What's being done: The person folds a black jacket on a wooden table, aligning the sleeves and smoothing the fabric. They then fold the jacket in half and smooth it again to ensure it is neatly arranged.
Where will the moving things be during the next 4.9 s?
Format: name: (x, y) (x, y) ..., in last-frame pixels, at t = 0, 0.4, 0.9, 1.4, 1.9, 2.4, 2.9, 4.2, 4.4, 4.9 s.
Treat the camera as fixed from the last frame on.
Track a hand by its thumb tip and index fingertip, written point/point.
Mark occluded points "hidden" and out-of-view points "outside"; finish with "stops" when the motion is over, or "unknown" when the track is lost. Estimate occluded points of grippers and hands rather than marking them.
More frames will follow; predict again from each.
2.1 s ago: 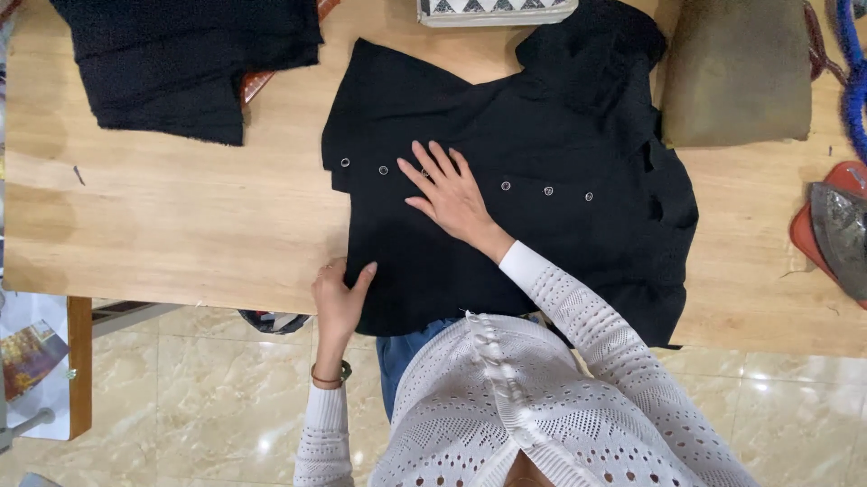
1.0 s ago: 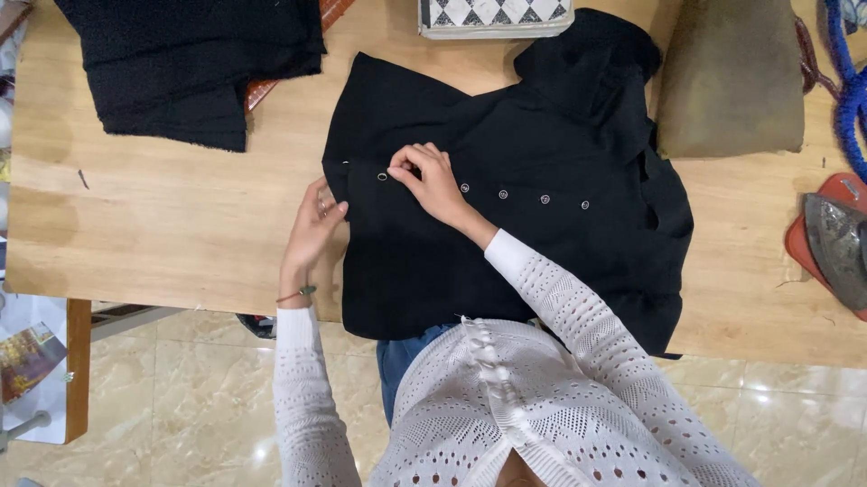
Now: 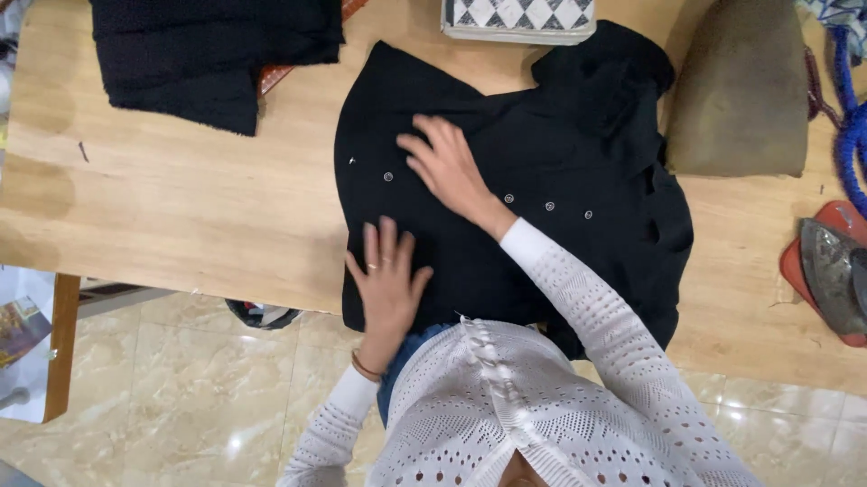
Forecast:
black buttoned jacket: (515, 198) (511, 199) (514, 201) (515, 202) (520, 199) (519, 195) (524, 194) (500, 204) (496, 205) (502, 201)
left hand: (426, 266)/(402, 234) (380, 256)/(350, 241) (355, 200)/(346, 204) (368, 112)/(344, 87) (403, 81)/(398, 76) (354, 79)/(338, 82) (444, 199)/(436, 196) (360, 237)/(358, 205) (355, 239)/(356, 202) (363, 232)/(353, 198)
right hand: (411, 160)/(401, 139) (401, 223)/(392, 189) (407, 303)/(404, 296) (562, 119)/(577, 98) (631, 80)/(635, 81) (628, 96)/(654, 54) (435, 182)/(443, 170) (519, 182)/(524, 174) (580, 192)/(594, 199) (604, 182)/(618, 189)

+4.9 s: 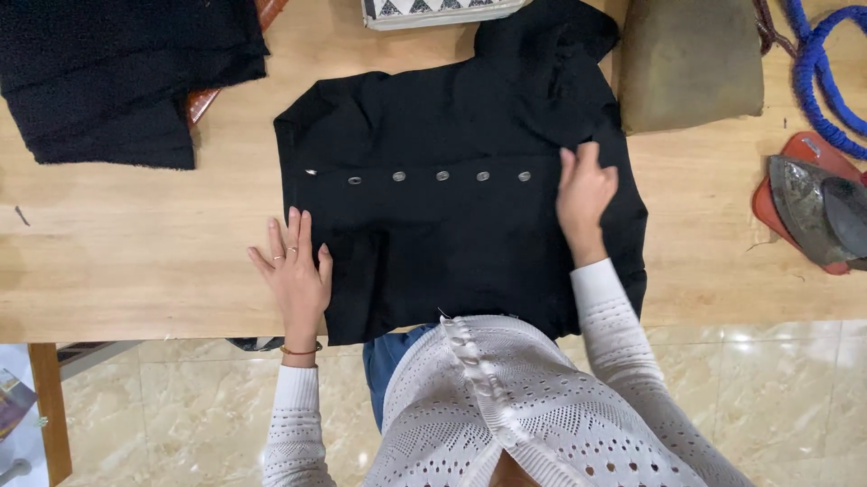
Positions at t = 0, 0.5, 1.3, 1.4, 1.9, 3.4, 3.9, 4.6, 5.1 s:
black buttoned jacket: (461, 189) (429, 186) (443, 181) (443, 181) (451, 182) (448, 184) (438, 180) (437, 183) (445, 182)
left hand: (324, 246)/(307, 214) (268, 243)/(255, 211) (307, 237)/(295, 223) (326, 230)/(308, 213) (452, 218)/(439, 172) (384, 145)/(372, 130) (334, 97)/(325, 103) (450, 234)/(438, 192) (265, 122)/(256, 144)
right hand: (562, 151)/(578, 156) (620, 140)/(620, 124) (609, 97)/(619, 82) (601, 118)/(610, 110) (529, 155)/(536, 122) (550, 150)/(555, 117) (521, 122)/(553, 79) (508, 100)/(532, 63) (403, 212)/(392, 177)

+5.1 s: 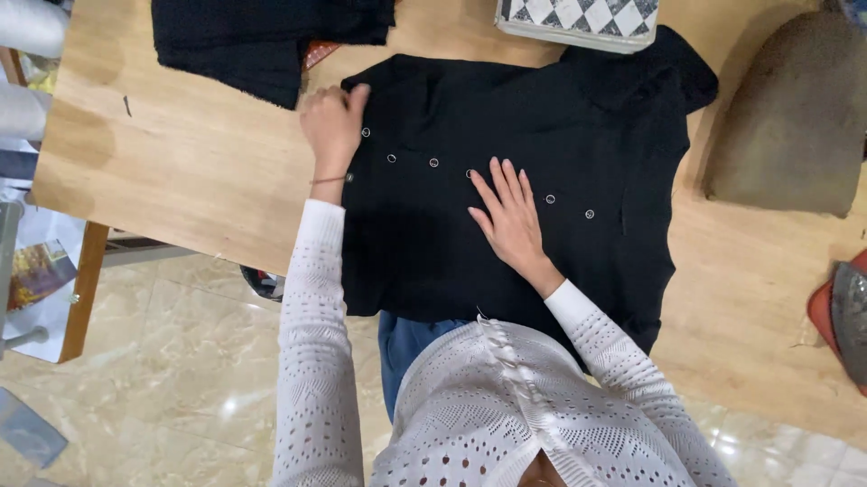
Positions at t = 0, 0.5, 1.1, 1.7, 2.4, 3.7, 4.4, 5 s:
black buttoned jacket: (515, 192) (511, 192) (483, 196) (490, 193) (489, 191) (489, 180) (488, 187) (490, 189)
left hand: (368, 88)/(352, 106) (347, 132)/(330, 138) (345, 263)/(337, 247) (362, 123)/(340, 137) (337, 167)/(319, 165) (390, 189)/(371, 165) (365, 179)/(344, 163) (334, 187)/(324, 182)
right hand: (468, 208)/(470, 172) (443, 196)/(438, 164) (391, 176)/(385, 171) (412, 190)/(400, 189) (383, 134)/(365, 113) (368, 107)/(359, 84) (403, 135)/(391, 109) (406, 172)/(399, 141)

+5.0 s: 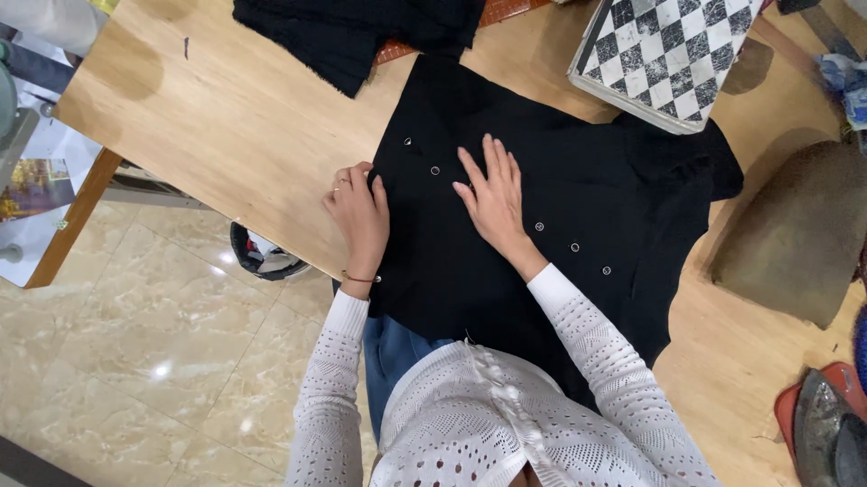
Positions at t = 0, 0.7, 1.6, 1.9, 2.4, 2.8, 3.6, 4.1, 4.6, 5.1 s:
left hand: (380, 180)/(372, 173) (392, 186)/(381, 187) (390, 230)/(374, 236) (381, 225)/(371, 228) (383, 218)/(381, 208) (461, 231)/(451, 186) (390, 249)/(376, 255) (392, 250)/(376, 248) (371, 243)/(364, 243) (456, 241)/(440, 198)
right hand: (454, 184)/(455, 154) (455, 203)/(454, 172) (440, 241)/(442, 198) (472, 253)/(476, 214) (528, 279)/(539, 246) (519, 289)/(527, 255) (539, 300)/(547, 267) stops

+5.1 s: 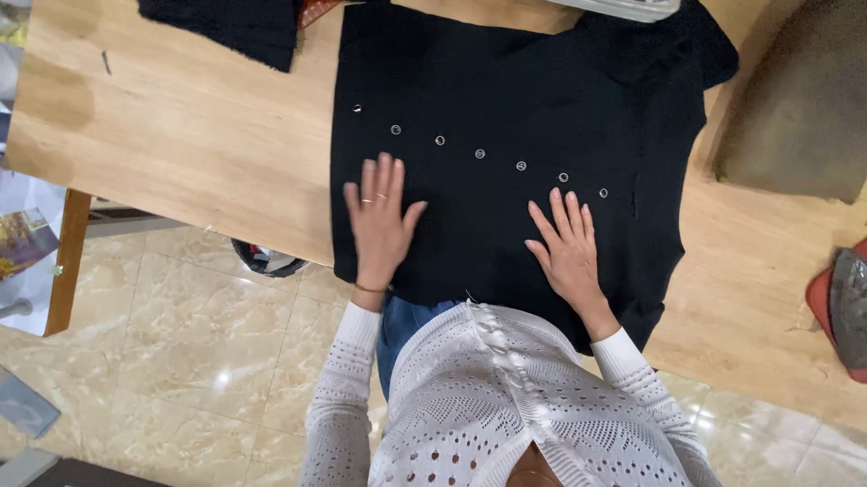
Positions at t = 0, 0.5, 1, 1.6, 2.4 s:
left hand: (424, 200)/(396, 159) (366, 194)/(327, 165) (390, 195)/(356, 159) (545, 224)/(554, 178) (416, 167)/(395, 125)
right hand: (526, 241)/(529, 206) (546, 243)/(552, 209) (608, 247)/(625, 218) (563, 150)/(550, 144) (527, 187)/(533, 151)

